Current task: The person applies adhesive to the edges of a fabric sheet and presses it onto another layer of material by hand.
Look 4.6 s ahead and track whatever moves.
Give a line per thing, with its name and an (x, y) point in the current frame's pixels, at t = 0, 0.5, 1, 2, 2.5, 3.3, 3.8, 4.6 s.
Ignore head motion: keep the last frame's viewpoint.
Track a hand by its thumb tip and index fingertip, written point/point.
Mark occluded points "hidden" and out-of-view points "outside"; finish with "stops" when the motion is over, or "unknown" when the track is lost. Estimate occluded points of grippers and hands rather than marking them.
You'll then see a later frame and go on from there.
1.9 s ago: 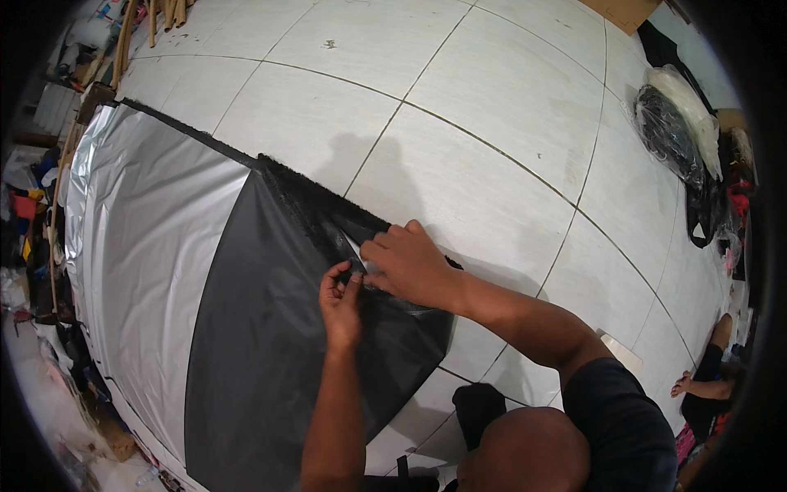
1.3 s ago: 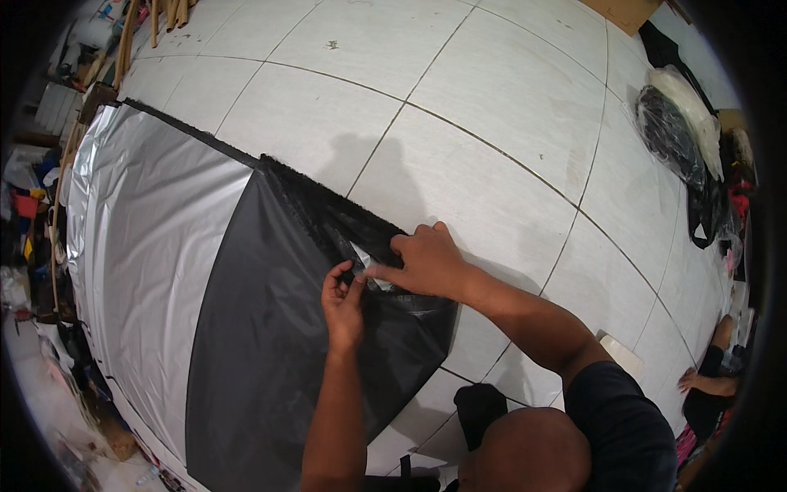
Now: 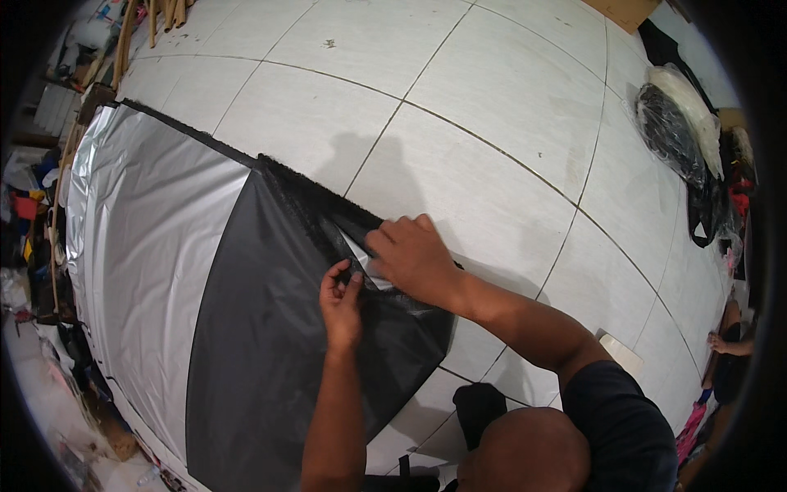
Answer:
right hand: (375, 262)/(383, 254) (387, 264)/(397, 262) (377, 265)/(382, 250) (373, 280)/(379, 266) (388, 265)/(402, 262) (378, 283)/(389, 276) (397, 258)/(402, 252) (392, 262)/(404, 261)

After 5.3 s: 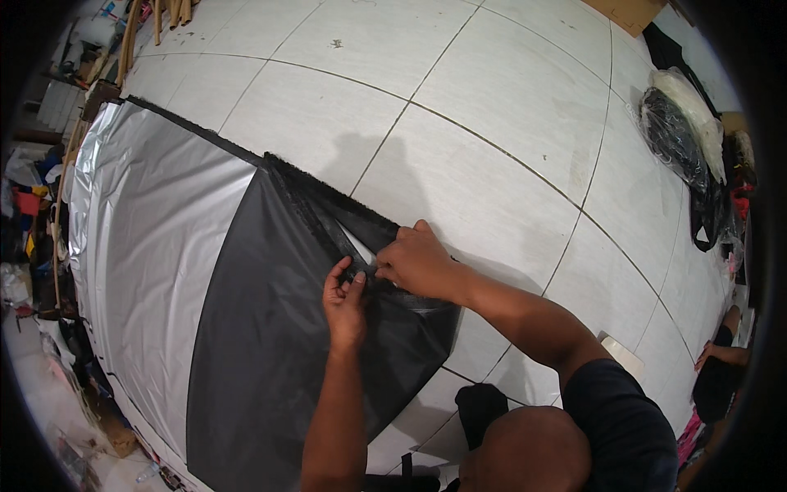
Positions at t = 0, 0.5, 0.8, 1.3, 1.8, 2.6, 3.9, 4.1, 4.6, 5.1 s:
right hand: (381, 276)/(392, 270) (387, 255)/(395, 239) (378, 283)/(385, 274) (393, 257)/(405, 253) (383, 275)/(391, 269) (377, 281)/(384, 272) (378, 278)/(389, 274) (392, 264)/(403, 260) (377, 265)/(378, 247) (393, 261)/(402, 257)

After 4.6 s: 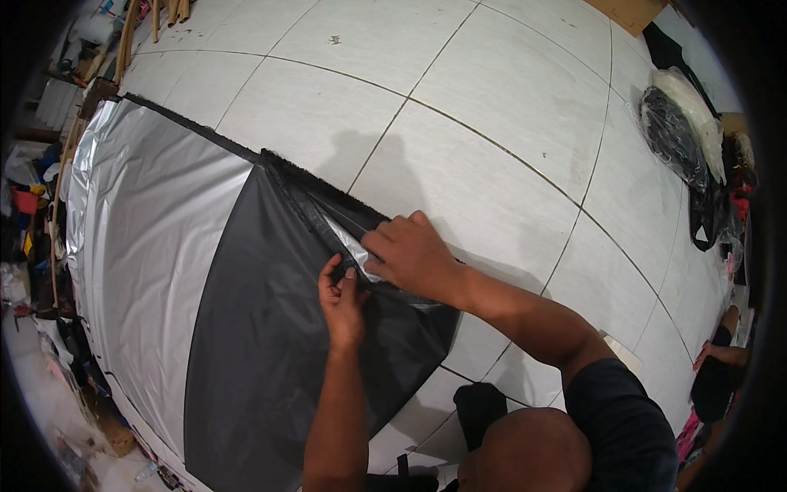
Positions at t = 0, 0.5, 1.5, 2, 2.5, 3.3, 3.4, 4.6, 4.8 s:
right hand: (376, 263)/(377, 245) (392, 259)/(400, 255) (388, 260)/(401, 258) (373, 274)/(379, 264) (388, 258)/(399, 257) (381, 266)/(394, 264) (384, 263)/(397, 261) (386, 250)/(397, 247) (378, 245)/(383, 231)

